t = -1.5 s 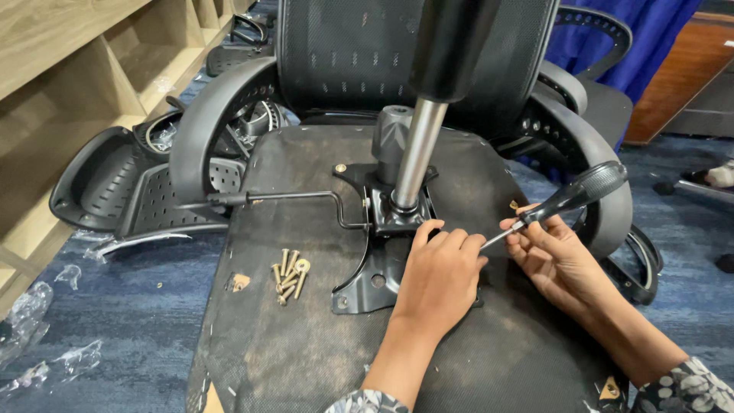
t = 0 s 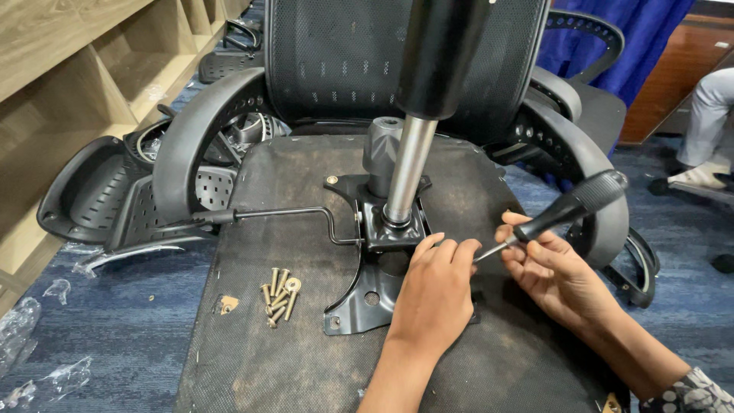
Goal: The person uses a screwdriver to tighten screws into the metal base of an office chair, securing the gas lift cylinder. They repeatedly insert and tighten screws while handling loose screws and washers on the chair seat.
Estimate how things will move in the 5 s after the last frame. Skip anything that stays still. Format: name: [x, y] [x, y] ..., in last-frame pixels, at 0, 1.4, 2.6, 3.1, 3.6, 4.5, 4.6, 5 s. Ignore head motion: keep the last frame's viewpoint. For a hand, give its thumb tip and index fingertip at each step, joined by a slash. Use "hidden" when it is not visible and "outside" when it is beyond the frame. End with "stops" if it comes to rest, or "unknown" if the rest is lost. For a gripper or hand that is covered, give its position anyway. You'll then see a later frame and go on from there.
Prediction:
black-handled screwdriver: [557, 215] [550, 217] [554, 214] [537, 199] [539, 203] [534, 206] [541, 205] [559, 237]
left hand: [472, 265]/[477, 246] [453, 276]/[472, 239] [460, 274]/[480, 246] [468, 273]/[478, 241] [457, 281]/[474, 252] [462, 279]/[474, 240] [466, 278]/[475, 238] [461, 292]/[475, 252]
right hand: [530, 247]/[510, 220] [535, 246]/[513, 217] [530, 242]/[515, 222] [531, 230]/[511, 213] [534, 238]/[505, 219] [529, 229]/[503, 215] [535, 229]/[510, 217] [536, 236]/[518, 230]

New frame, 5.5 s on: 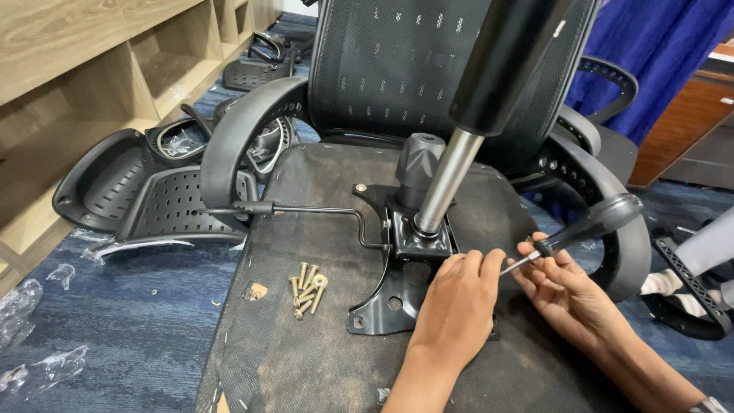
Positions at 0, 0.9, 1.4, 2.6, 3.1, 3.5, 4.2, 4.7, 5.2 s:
black-handled screwdriver: [577, 232] [592, 253] [586, 245] [581, 242] [587, 255] [582, 244] [579, 245] [584, 252] [583, 240]
left hand: [486, 287]/[497, 256] [481, 298]/[500, 248] [485, 306]/[500, 255] [478, 293]/[493, 246] [476, 283]/[494, 246] [483, 290]/[500, 254] [482, 281]/[496, 254] stops
right hand: [551, 260]/[538, 239] [560, 275]/[547, 250] [563, 271]/[531, 233] [568, 268]/[541, 241] [561, 263]/[545, 248] [560, 257]/[533, 239] [572, 270]/[527, 230] [557, 263]/[548, 247] [564, 258]/[540, 240]

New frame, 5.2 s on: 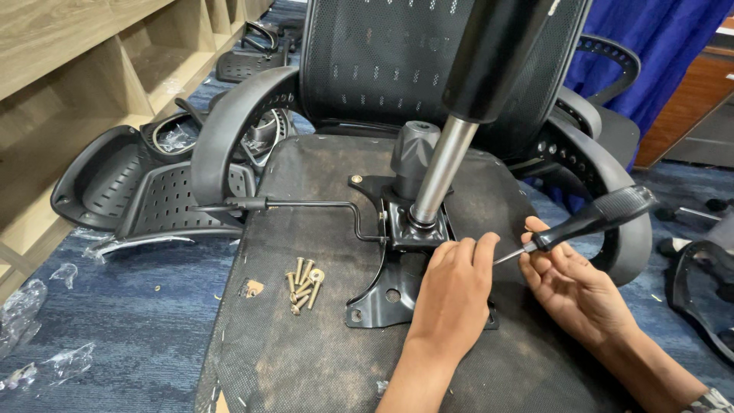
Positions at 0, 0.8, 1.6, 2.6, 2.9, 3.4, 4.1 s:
black-handled screwdriver: [579, 226] [581, 230] [587, 239] [586, 243] [574, 230] [573, 233] [576, 240]
left hand: [480, 273]/[491, 237] [480, 276]/[493, 239] [475, 273]/[490, 240] [478, 283]/[491, 261] [479, 285]/[491, 245] [473, 277]/[489, 236] [471, 272]/[484, 221]
right hand: [560, 245]/[535, 227] [554, 250]/[540, 231] [553, 256]/[525, 238] [563, 253]/[539, 237] [553, 249]/[523, 222] [558, 251]/[532, 233] [549, 252]/[527, 234]

